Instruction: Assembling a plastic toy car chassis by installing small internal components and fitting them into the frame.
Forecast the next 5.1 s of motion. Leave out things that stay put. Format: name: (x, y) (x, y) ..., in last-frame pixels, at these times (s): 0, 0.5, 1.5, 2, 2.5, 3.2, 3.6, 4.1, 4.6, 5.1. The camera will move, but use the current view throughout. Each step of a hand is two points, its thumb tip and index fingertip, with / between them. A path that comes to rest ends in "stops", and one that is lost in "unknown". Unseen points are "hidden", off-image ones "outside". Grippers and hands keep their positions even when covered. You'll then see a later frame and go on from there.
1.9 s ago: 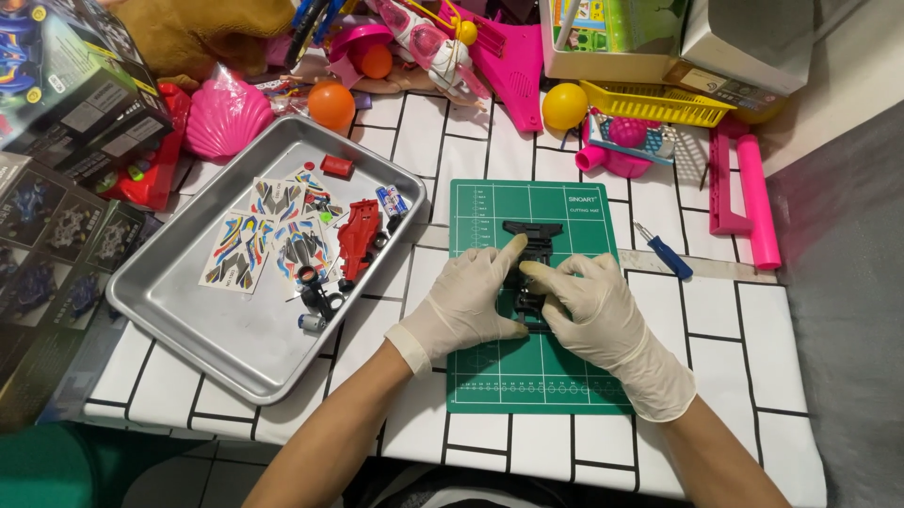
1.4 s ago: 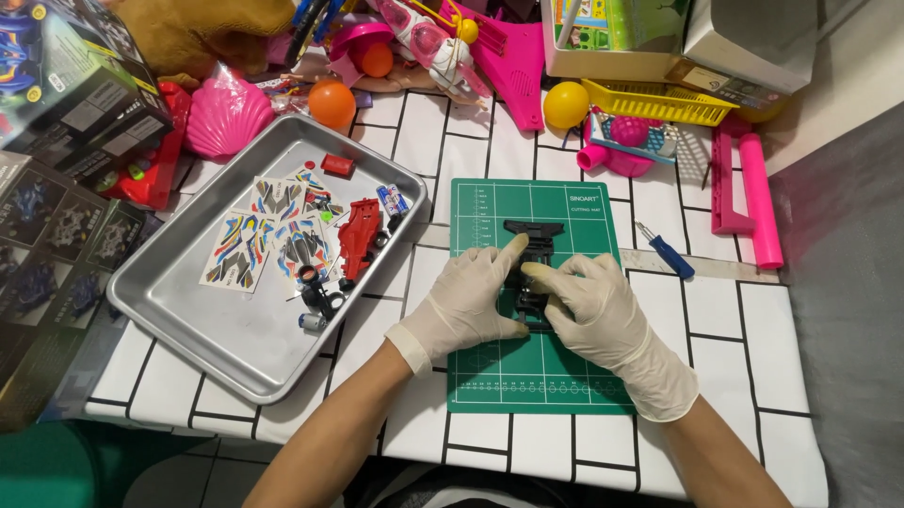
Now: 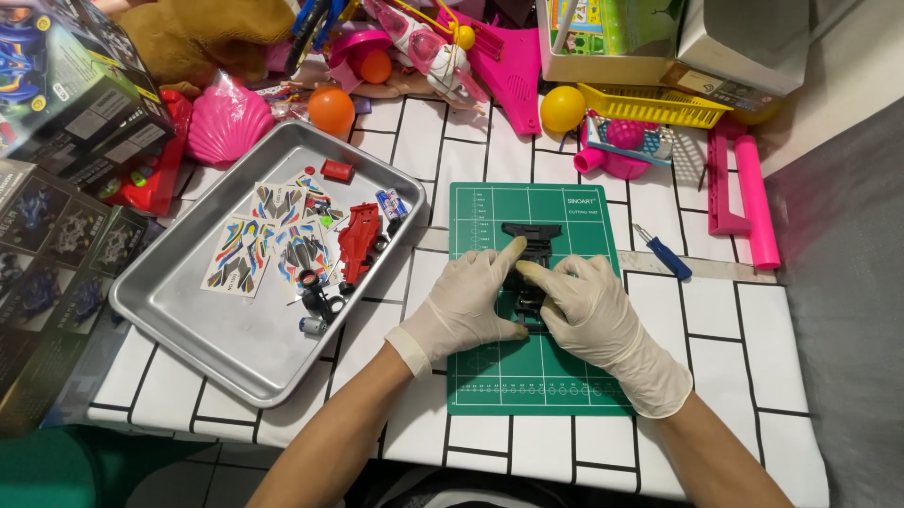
right hand: (555, 289)/(523, 264) (554, 292)/(524, 271) (571, 286)/(537, 261) (560, 290)/(524, 263) (568, 294)/(531, 267) (562, 309)/(518, 271) (561, 308)/(520, 268) (559, 303)/(522, 271) (560, 296)/(520, 267) (581, 284)/(547, 253)

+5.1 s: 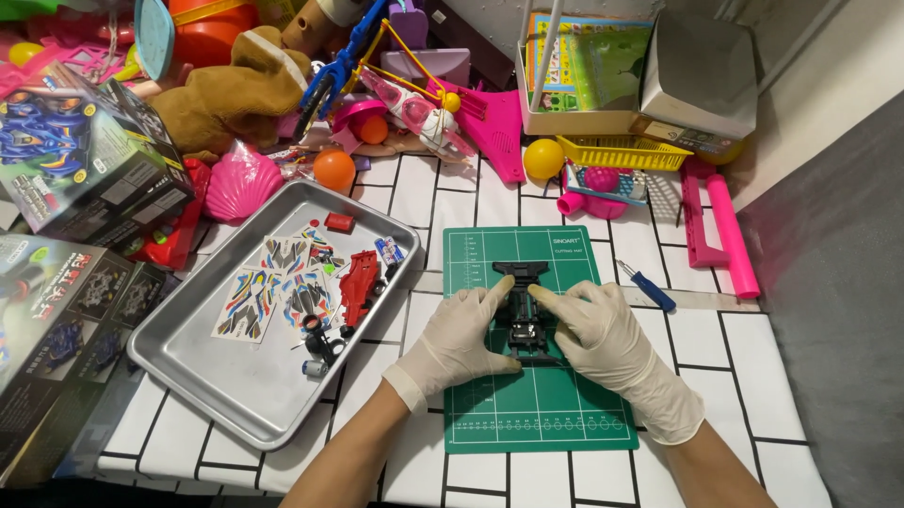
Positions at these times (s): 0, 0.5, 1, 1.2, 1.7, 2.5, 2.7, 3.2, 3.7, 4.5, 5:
large colorful sticker sheet: (247, 303) (247, 303) (247, 303) (247, 303) (243, 315) (235, 337) (243, 339) (243, 355) (239, 362) stops
gray-patterned sticker sheet: (285, 254) (285, 254) (285, 254) (285, 254) (282, 257) (278, 260) (281, 263) (277, 271) hidden hidden (264, 281)
colorful sticker sheet with logo: (307, 296) (307, 296) (307, 296) (307, 296) (307, 296) (274, 307) (278, 307) (282, 315) hidden hidden (271, 320)
left hand: (520, 370)/(509, 278) (523, 349)/(507, 264) (475, 290)/(484, 249) (382, 237)/(396, 204) (315, 285)/(299, 244) (258, 294)/(258, 265) (278, 282)/(275, 251) (287, 288)/(275, 260) (327, 287)/(316, 274) (357, 269)/(356, 253) (519, 338)/(523, 321)
right hand: (569, 317)/(534, 290) (567, 309)/(547, 289) (567, 312)/(551, 294) (565, 313)/(550, 295) (564, 314)/(549, 299) (560, 318)/(545, 303) (558, 318)/(544, 303) (558, 321)/(546, 305) (559, 320)/(547, 305) (558, 318)/(547, 305) (527, 358)/(532, 324)

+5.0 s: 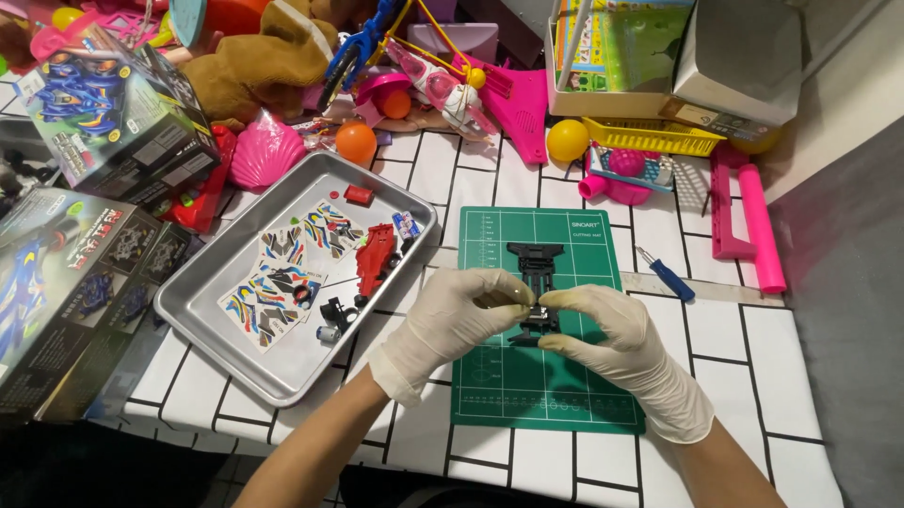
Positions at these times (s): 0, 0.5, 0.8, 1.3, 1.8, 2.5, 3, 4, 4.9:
small black wheel: (360, 301) (360, 301) (357, 296) (350, 288) (343, 278) (518, 282) (526, 307) stops
left hand: (529, 315)/(535, 298) (561, 330)/(557, 306) (432, 284)/(438, 270) (357, 302)/(360, 294) (359, 285)/(363, 266) (529, 296)/(530, 266) (531, 321)/(534, 291) stops
right hand: (536, 336)/(543, 301) (543, 319)/(549, 310) (555, 303)/(553, 304) (566, 301)/(554, 304) (559, 301)/(554, 302) (558, 301)/(555, 303) (550, 312)/(548, 312) (549, 318)/(540, 316) (548, 321)/(538, 321)

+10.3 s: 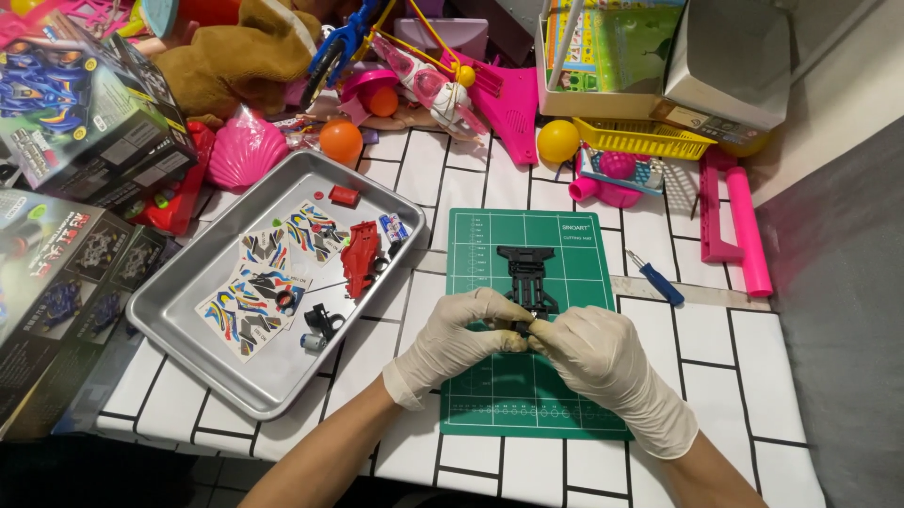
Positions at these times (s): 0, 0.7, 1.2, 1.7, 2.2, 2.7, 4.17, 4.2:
black wheel with red hub: (284, 301) (284, 301) (284, 301) hidden hidden hidden (529, 326) (530, 325)
left hand: (532, 344)/(530, 313) (529, 338)/(528, 314) (523, 345)/(517, 298) (297, 318)/(302, 292) (289, 301)/(293, 286) (307, 273)/(318, 247) (537, 338)/(535, 301) (537, 339)/(535, 301)

